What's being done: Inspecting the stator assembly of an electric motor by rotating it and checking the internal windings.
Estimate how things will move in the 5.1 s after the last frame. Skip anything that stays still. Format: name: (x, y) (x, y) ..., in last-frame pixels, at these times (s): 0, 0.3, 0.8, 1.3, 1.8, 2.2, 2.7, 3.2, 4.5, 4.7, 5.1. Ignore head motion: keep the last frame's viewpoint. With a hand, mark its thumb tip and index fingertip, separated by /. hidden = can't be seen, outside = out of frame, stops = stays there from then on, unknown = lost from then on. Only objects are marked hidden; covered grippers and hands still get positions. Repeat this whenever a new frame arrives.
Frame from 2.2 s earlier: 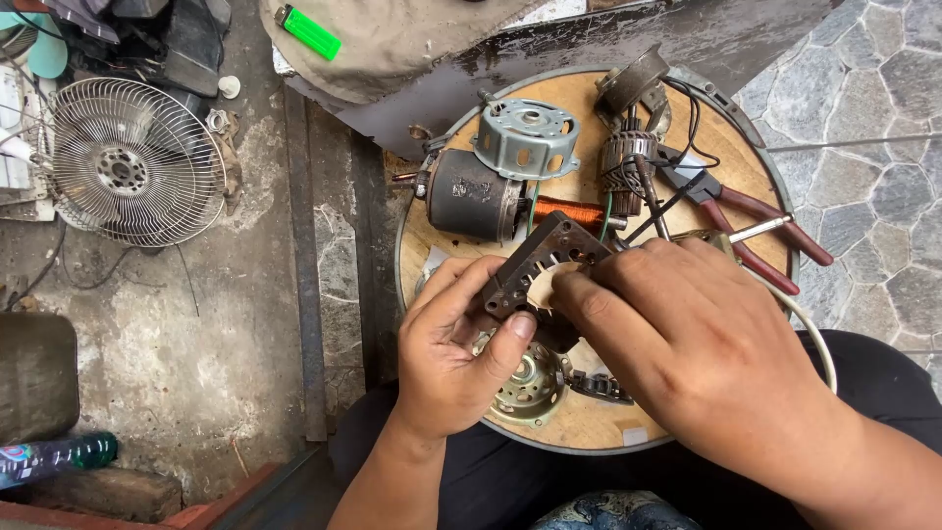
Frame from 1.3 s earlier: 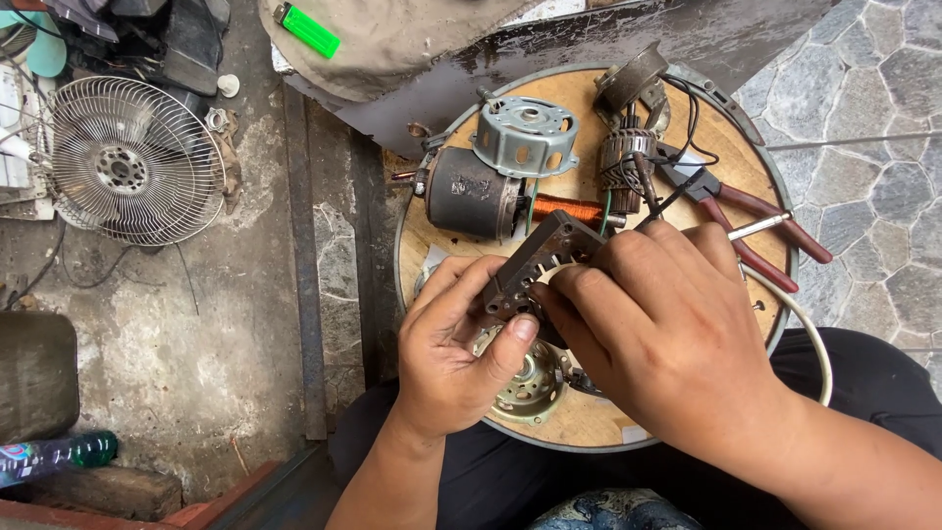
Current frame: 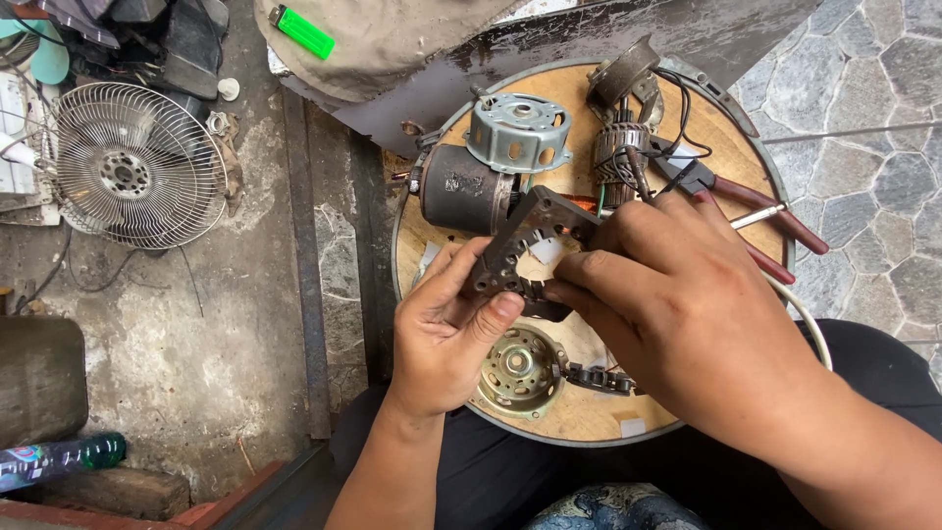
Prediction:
dark square motor stator core: (540, 253) (536, 249) (539, 250) (553, 290) (548, 294) (536, 266) (523, 264) (534, 262) (548, 258) (547, 259) (536, 241)
left hand: (517, 303)/(508, 241) (514, 299)/(503, 239) (530, 311)/(515, 242) (523, 317)/(532, 259) (526, 318)/(523, 258) (509, 304)/(501, 249) (494, 302)/(497, 245) (511, 313)/(507, 247) (526, 310)/(516, 249) (522, 310)/(516, 248) (507, 288)/(500, 227)
right hand: (568, 295)/(563, 272) (572, 307)/(562, 287) (555, 309)/(530, 279) (542, 272)/(550, 225) (536, 273)/(536, 234) (545, 296)/(538, 271) (532, 276)/(542, 258) (541, 273)/(574, 272) (541, 264)/(591, 150) (548, 271)/(576, 139) (590, 295)/(598, 226)

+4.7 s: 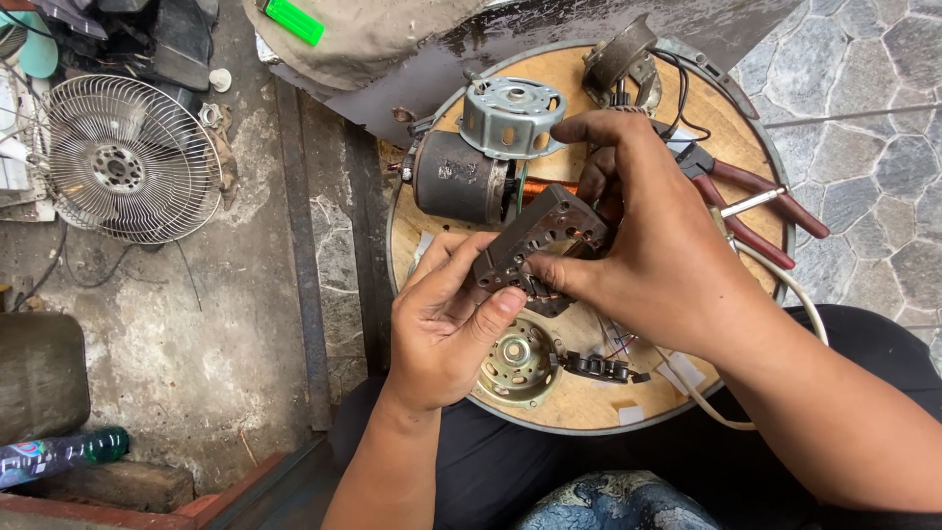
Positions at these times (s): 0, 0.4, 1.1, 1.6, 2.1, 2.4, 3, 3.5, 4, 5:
dark square motor stator core: (540, 250) (530, 232) (533, 238) (550, 275) (557, 280) (529, 238) (528, 242) (524, 253) (523, 255) (535, 245)
left hand: (516, 302)/(510, 240) (501, 280)/(493, 219) (523, 291)/(514, 231) (511, 303)/(523, 249) (527, 313)/(529, 253) (508, 276)/(492, 226) (508, 287)/(481, 237) (500, 298)/(492, 243) (500, 299)/(495, 241) (526, 301)/(509, 235)
right hand: (542, 262)/(567, 127) (584, 286)/(591, 215) (550, 285)/(526, 257) (543, 271)/(547, 196) (548, 281)/(564, 233) (566, 265)/(570, 243) (581, 325)/(570, 309) (534, 272)/(545, 256) (522, 273)/(552, 271) (551, 249)/(594, 252)

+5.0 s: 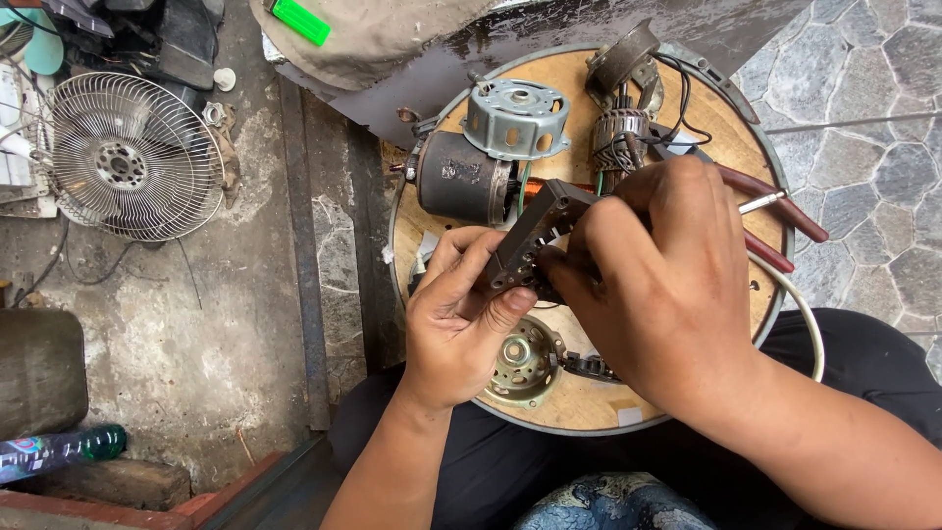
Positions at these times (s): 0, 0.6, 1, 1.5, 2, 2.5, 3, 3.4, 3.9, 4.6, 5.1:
dark square motor stator core: (540, 243) (542, 240) (534, 223) (542, 236) (551, 266) (558, 273) (539, 253) (531, 257) (532, 254) (542, 247) (554, 247)
left hand: (530, 299)/(515, 233) (531, 290)/(518, 230) (506, 276)/(491, 216) (526, 287)/(516, 227) (521, 294)/(525, 239) (518, 298)/(534, 240) (521, 289)/(509, 234) (509, 293)/(508, 236) (508, 297)/(508, 237) (519, 299)/(510, 238) (536, 298)/(522, 238)
right hand: (556, 248)/(599, 251) (561, 237)/(605, 203) (577, 286)/(568, 257) (552, 257)/(542, 236) (552, 232)/(560, 190) (553, 251)/(592, 229) (561, 258)/(552, 216) (546, 276)/(543, 249) (534, 267)/(568, 263) (545, 247)/(597, 151) (565, 253)/(593, 127)

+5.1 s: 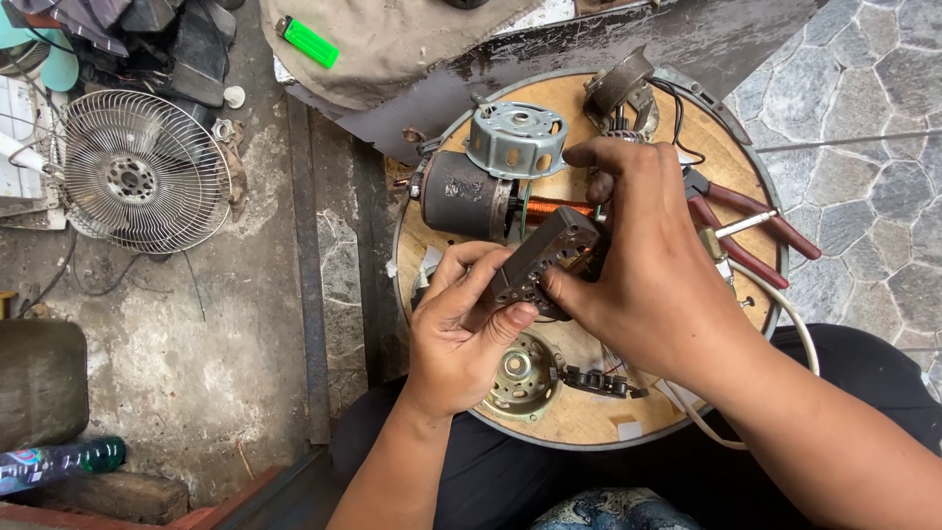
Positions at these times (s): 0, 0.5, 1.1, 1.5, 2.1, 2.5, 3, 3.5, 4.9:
dark square motor stator core: (551, 264) (525, 240) (525, 241) (515, 235) (538, 278) (547, 289) (546, 291) (521, 261) (544, 265)
left hand: (533, 313)/(520, 254) (494, 288)/(480, 228) (498, 286)/(485, 230) (493, 282)/(476, 227) (518, 305)/(518, 252) (512, 307)/(527, 257) (523, 315)/(520, 263) (501, 303)/(493, 251) (526, 313)/(514, 257)
right hand: (562, 269)/(586, 150) (551, 248)/(600, 162) (590, 257)/(591, 236) (545, 298)/(539, 280) (546, 262)/(557, 210) (546, 260)/(563, 227) (538, 276)/(542, 214) (535, 273)/(557, 265) (554, 272)/(579, 149)

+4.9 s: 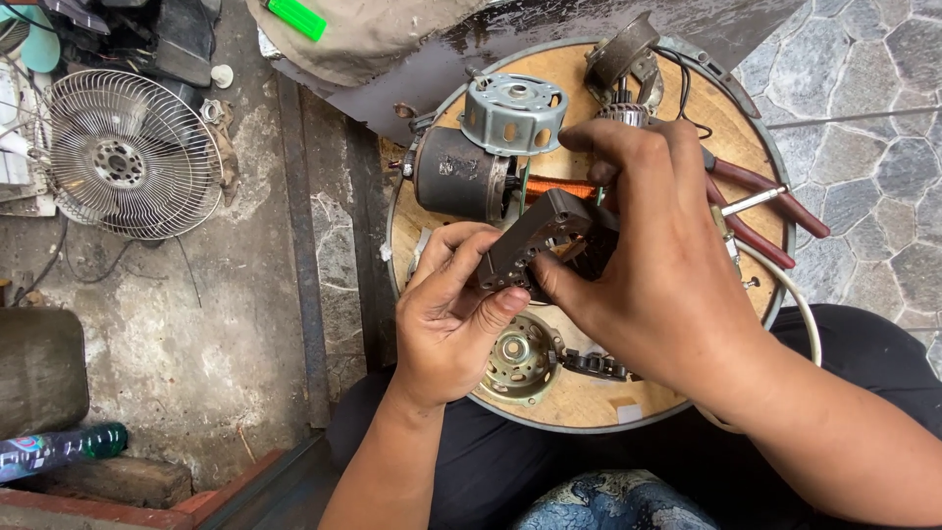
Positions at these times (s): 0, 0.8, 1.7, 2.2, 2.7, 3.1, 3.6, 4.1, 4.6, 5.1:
dark square motor stator core: (545, 247) (541, 235) (527, 223) (529, 223) (528, 225) (529, 224) (528, 225) (535, 238) (541, 250) (544, 270)
left hand: (526, 297)/(513, 239) (509, 279)/(499, 220) (501, 272)/(486, 212) (501, 270)/(491, 211) (502, 275)/(493, 215) (507, 275)/(500, 215) (512, 275)/(501, 218) (517, 279)/(512, 223) (511, 283)/(515, 224) (508, 289)/(521, 229)
right hand: (555, 254)/(583, 121) (528, 261)/(591, 106) (551, 266)/(528, 234) (554, 279)/(548, 270) (562, 273)/(541, 251) (571, 264)/(546, 254) (551, 279)/(524, 256) (555, 253)/(523, 229) (538, 241)/(544, 220) (538, 258)/(553, 237)

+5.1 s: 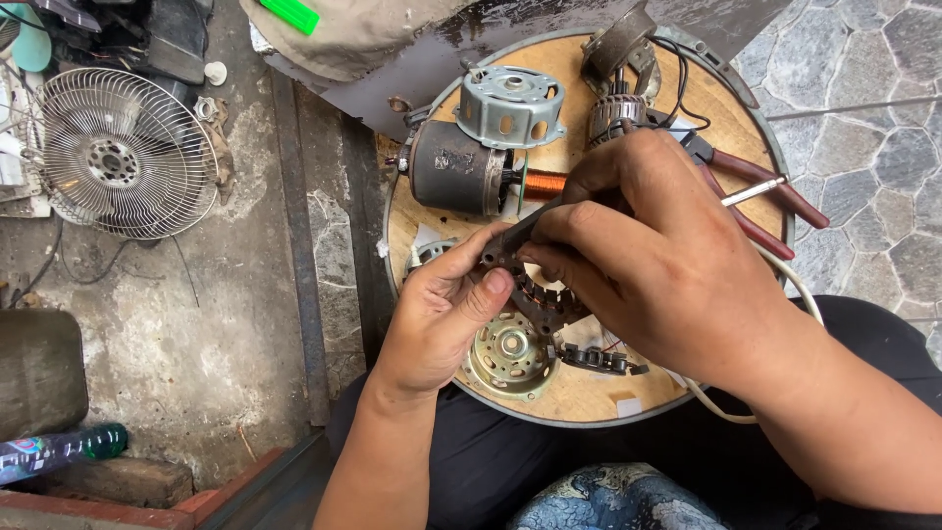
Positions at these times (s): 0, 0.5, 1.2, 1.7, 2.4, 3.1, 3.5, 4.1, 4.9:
dark square motor stator core: (540, 265) (546, 280) (543, 269) (520, 224) (525, 225) (525, 222) (531, 234) (542, 266) (552, 265)
left hand: (504, 285)/(516, 224) (503, 288)/(523, 233) (500, 285)/(521, 229) (482, 268)/(481, 207) (490, 271)/(490, 213) (497, 266)/(495, 208) (511, 275)/(512, 216) (500, 284)/(513, 225) (516, 289)/(527, 232)
right hand: (533, 252)/(547, 230) (535, 252)/(553, 234) (546, 263)/(557, 238) (581, 277)/(536, 244) (572, 281)/(525, 237) (551, 276)/(530, 257) (540, 257)/(514, 233) (540, 249)/(553, 225) (539, 256)/(569, 228)

